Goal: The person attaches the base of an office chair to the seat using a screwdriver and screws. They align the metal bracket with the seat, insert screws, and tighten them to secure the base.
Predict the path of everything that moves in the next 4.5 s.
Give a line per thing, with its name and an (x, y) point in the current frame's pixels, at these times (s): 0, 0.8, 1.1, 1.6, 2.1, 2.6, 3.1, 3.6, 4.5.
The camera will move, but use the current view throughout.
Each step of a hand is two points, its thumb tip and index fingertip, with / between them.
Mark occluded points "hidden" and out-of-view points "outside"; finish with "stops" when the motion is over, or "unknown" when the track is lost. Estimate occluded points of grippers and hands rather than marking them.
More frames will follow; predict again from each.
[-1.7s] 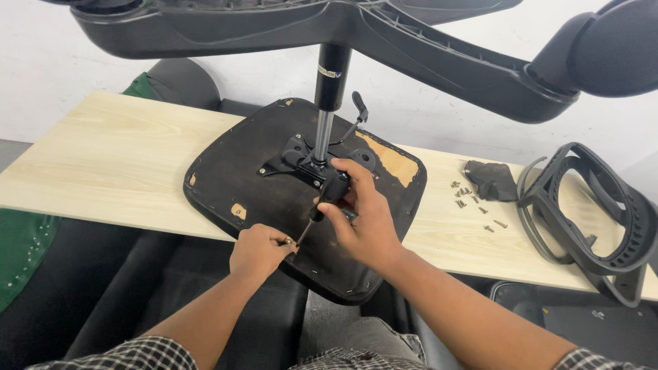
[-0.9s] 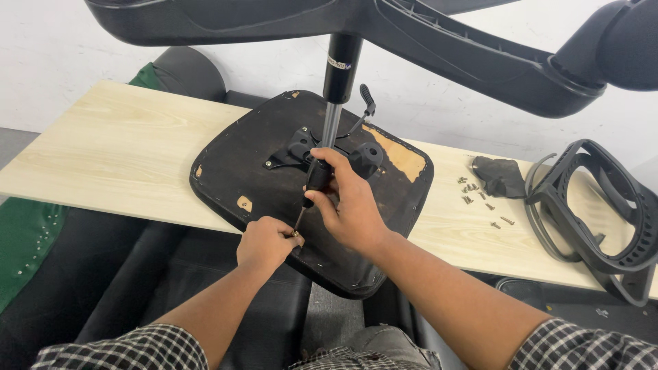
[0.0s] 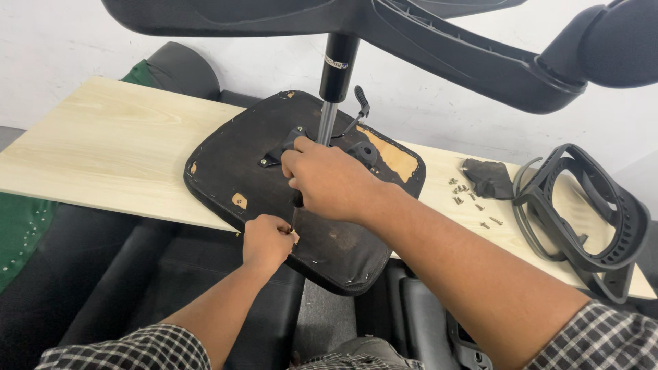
left hand: (297, 234)/(292, 235) (297, 233)/(295, 236) (296, 233)/(295, 236) (298, 230)/(296, 237) (312, 241)/(295, 241) (296, 233)/(293, 238) stops
right hand: (292, 185)/(297, 176) (290, 187)/(302, 175) (292, 186)/(302, 177) (297, 190)/(301, 172) (311, 195)/(305, 178) (291, 187)/(308, 182) (302, 198)/(299, 183) (294, 192)/(306, 185) (295, 195)/(295, 183)

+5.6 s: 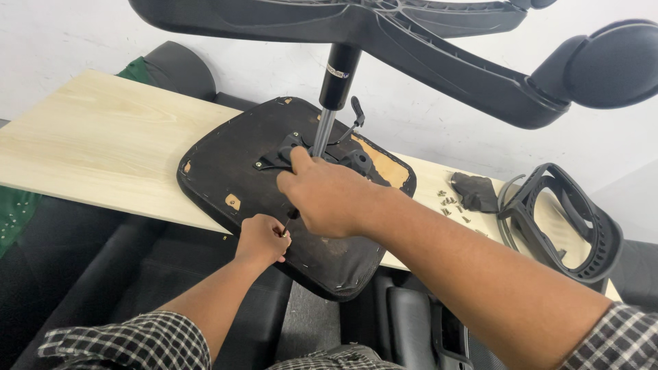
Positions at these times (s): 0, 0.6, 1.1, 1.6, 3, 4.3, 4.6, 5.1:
right hand: (298, 203)/(297, 191) (294, 207)/(302, 196) (296, 206)/(296, 191) (298, 208)/(289, 192) (293, 198)/(306, 183) (311, 214)/(303, 192) (295, 200)/(301, 190) (302, 208)/(307, 196)

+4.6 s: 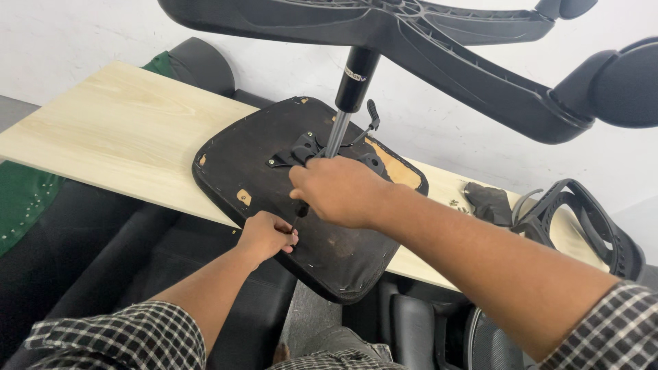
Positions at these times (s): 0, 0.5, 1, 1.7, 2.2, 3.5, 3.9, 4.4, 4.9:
black-handled screwdriver: (302, 208) (304, 210) (302, 215) (314, 208) (310, 208) (312, 207) (360, 201) (325, 197) (316, 202)
right hand: (304, 198)/(310, 188) (311, 206)/(316, 195) (323, 218)/(315, 203) (320, 192)/(323, 195) (321, 203)/(315, 195) (313, 198)/(319, 191) (382, 202)/(374, 199) (344, 225)/(353, 222) (348, 231)/(352, 224)

